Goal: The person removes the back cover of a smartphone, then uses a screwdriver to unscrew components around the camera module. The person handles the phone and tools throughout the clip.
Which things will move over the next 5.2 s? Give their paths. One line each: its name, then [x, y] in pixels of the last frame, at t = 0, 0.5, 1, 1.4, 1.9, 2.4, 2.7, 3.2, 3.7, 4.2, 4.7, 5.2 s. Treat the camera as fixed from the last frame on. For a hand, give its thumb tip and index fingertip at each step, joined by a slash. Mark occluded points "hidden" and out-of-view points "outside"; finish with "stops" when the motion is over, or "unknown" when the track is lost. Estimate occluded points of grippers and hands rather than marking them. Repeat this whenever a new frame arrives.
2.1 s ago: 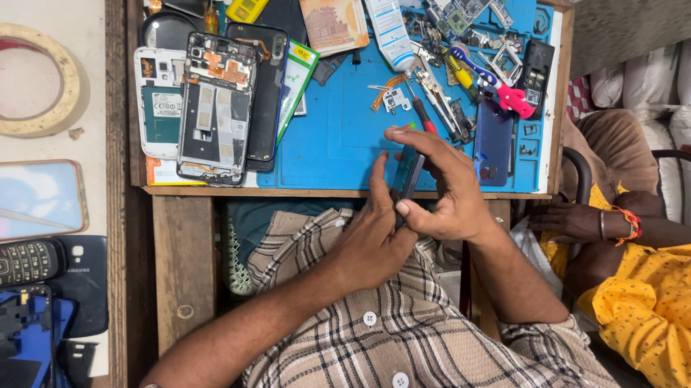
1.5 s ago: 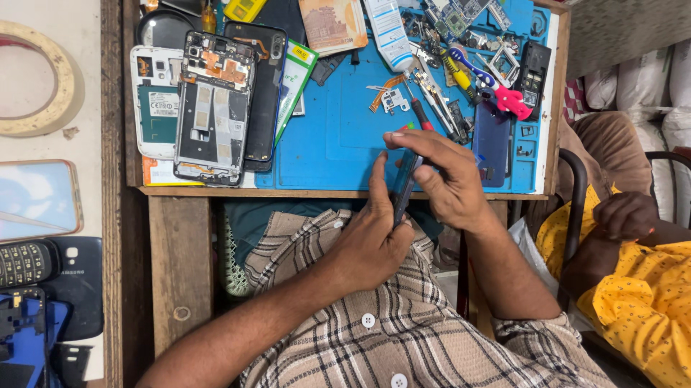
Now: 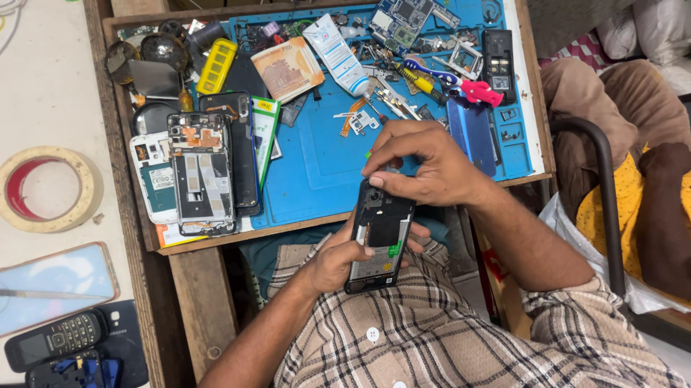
black smartphone without back cover: [380, 235] [377, 235] [374, 233] [367, 231] [313, 188] [310, 183] [313, 178] [333, 187] [373, 238] [392, 237] [401, 217] [385, 197]
left hand: [369, 250]/[403, 200] [366, 251]/[398, 198] [362, 252]/[396, 194] [357, 252]/[397, 199] [311, 212]/[333, 149] [312, 206]/[322, 140] [317, 199]/[321, 134] [333, 211]/[357, 151] [360, 257]/[402, 211] [379, 260]/[393, 187] [380, 264]/[362, 174] [368, 234]/[376, 143]
right hand: [375, 183]/[369, 173] [372, 181]/[369, 170] [404, 170]/[402, 168] [403, 172]/[399, 162] [376, 224]/[376, 236] [364, 229]/[361, 239] [358, 233]/[355, 246] [377, 229]/[380, 230] [391, 168]/[391, 168] [410, 191]/[402, 183] [414, 229]/[416, 217] [402, 205]/[406, 192]

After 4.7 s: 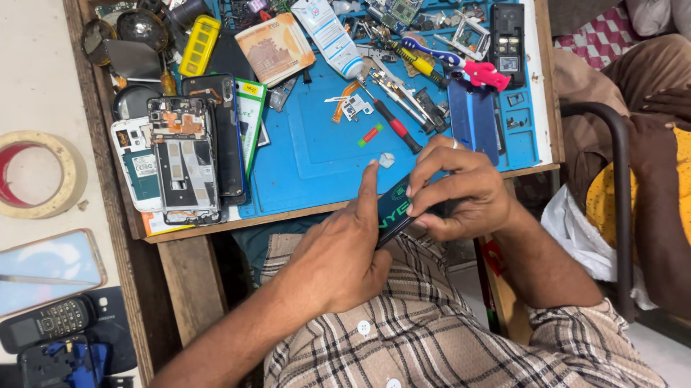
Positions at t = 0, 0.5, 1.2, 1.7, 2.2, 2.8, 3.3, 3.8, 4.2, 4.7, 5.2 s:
black smartphone without back cover: [399, 207] [382, 187] [368, 176] [362, 185] [370, 218] [375, 183] [373, 187] [368, 192] [342, 174] [339, 203] [335, 210]
left hand: [376, 256]/[360, 160] [362, 226]/[373, 127] [363, 207]/[348, 190] [349, 200]/[336, 187] [324, 232]/[370, 157] [400, 221]/[362, 137] [400, 226]/[355, 148] [395, 228]/[355, 151] [387, 218]/[314, 145] [330, 200]/[308, 179] [326, 207]/[302, 183]
right hand: [413, 221]/[415, 208] [402, 195]/[406, 181] [391, 186]/[396, 172] [381, 193]/[397, 175] [402, 216]/[409, 208] [403, 188]/[389, 104] [373, 188]/[362, 99] [386, 194]/[371, 120] [371, 205]/[373, 182] [358, 218]/[366, 199] [365, 224]/[368, 217]

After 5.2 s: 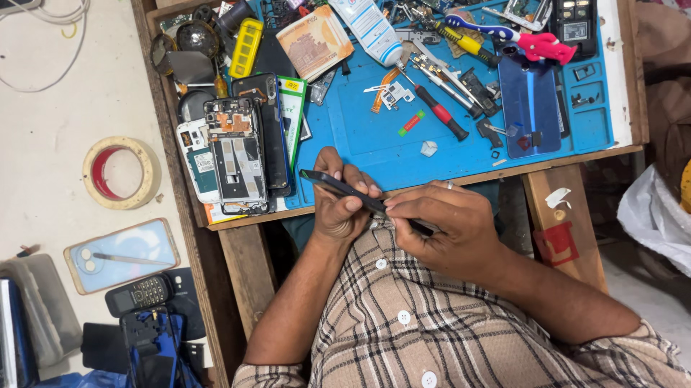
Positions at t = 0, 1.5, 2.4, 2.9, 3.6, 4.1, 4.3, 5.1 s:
black smartphone without back cover: [365, 202] [365, 202] [360, 207] [354, 197] [380, 203] [408, 214] [415, 199] [418, 232]
left hand: [357, 199]/[336, 174] [356, 198]/[329, 175] [338, 201]/[319, 177] [358, 201]/[333, 175] [413, 215]/[383, 185] [422, 227]/[395, 130] [414, 225]/[406, 162] [385, 247]/[389, 232]
right hand: [395, 216]/[395, 210] [382, 213]/[386, 198] [381, 230]/[379, 203] [365, 224]/[359, 196] [402, 207]/[407, 182] [389, 231]/[390, 211] [422, 206]/[424, 186] [429, 240]/[429, 224]

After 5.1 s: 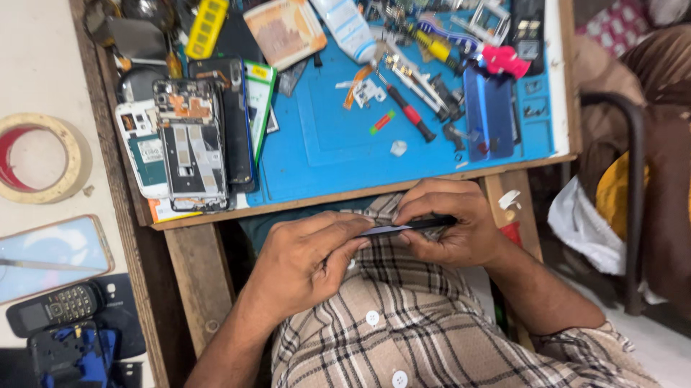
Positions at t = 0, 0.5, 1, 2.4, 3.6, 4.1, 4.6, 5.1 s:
black smartphone without back cover: [394, 227] [370, 240] [366, 237] [350, 238] [356, 219] [361, 215] [332, 238] [286, 204]
left hand: [363, 243]/[367, 228] [342, 249]/[348, 231] [335, 246]/[343, 230] [343, 237]/[337, 228] [358, 225]/[352, 203] [327, 200]/[324, 182] [287, 208]/[329, 201] [246, 199]/[288, 145]
right hand: [403, 235]/[403, 219] [410, 241]/[409, 227] [422, 238]/[419, 225] [366, 242]/[365, 225] [388, 219]/[383, 202] [377, 227]/[376, 204] [355, 265]/[348, 261] [420, 126]/[421, 108]

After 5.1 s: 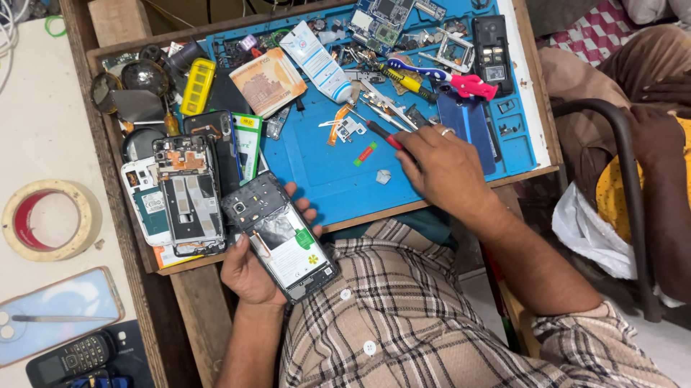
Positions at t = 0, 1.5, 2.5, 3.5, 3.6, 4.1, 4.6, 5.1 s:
black smartphone without back cover: [279, 237] [309, 247] [293, 235] [344, 178] [348, 173] [347, 171] [349, 171] [352, 175]
red and black screwdriver: [384, 135] [371, 64] stops
yellow and black screwdriver: [407, 82] [407, 82] [494, 49] [510, 65] [519, 71] [477, 148] [470, 145] [398, 105]
left hand: [241, 236]/[278, 183] [282, 257]/[324, 205] [269, 232]/[307, 191] [354, 180]/[358, 149] [363, 181]/[369, 145] [374, 193]/[367, 138] [376, 193]/[368, 139] [375, 124]/[363, 99]
right hand: [398, 156]/[397, 140] [400, 297]/[402, 276] [535, 33]/[539, 31] [514, 60]/[508, 64] [512, 82]/[514, 77] [456, 169]/[463, 152] [444, 165]/[451, 151] [380, 123]/[381, 110]

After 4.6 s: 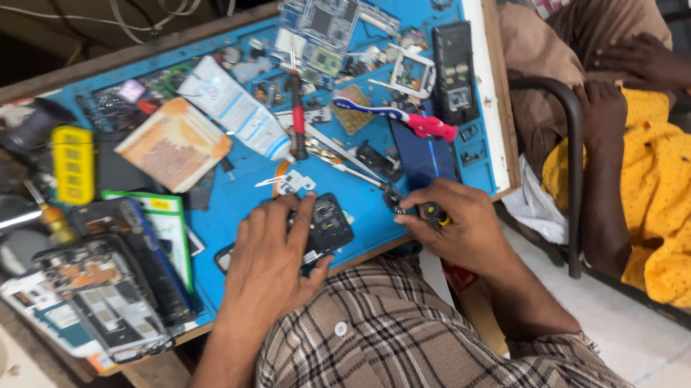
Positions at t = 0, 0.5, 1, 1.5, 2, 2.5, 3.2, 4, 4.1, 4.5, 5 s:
yellow and black screwdriver: [430, 213] [336, 198] [328, 186] [321, 181] [317, 176] [317, 177] [310, 183] [359, 135] [364, 133] [352, 146] [361, 145]
left hand: [327, 259]/[309, 195] [317, 215]/[297, 182] [281, 188]/[282, 177] [257, 185]/[246, 161] [277, 199]/[275, 184] [278, 196]/[272, 186] [285, 200]/[273, 188] [261, 178]/[258, 165] [262, 177]/[255, 160] [315, 196]/[297, 176] [237, 184]/[235, 176]
right hand: [399, 220]/[407, 204] [322, 196]/[322, 183] [311, 190]/[315, 177] [302, 189]/[310, 171] [290, 194]/[291, 176] [292, 192]/[286, 178] [299, 186]/[290, 174] [380, 115]/[365, 100] [383, 117]/[372, 105] [375, 134]/[368, 122] [383, 133]/[379, 128]

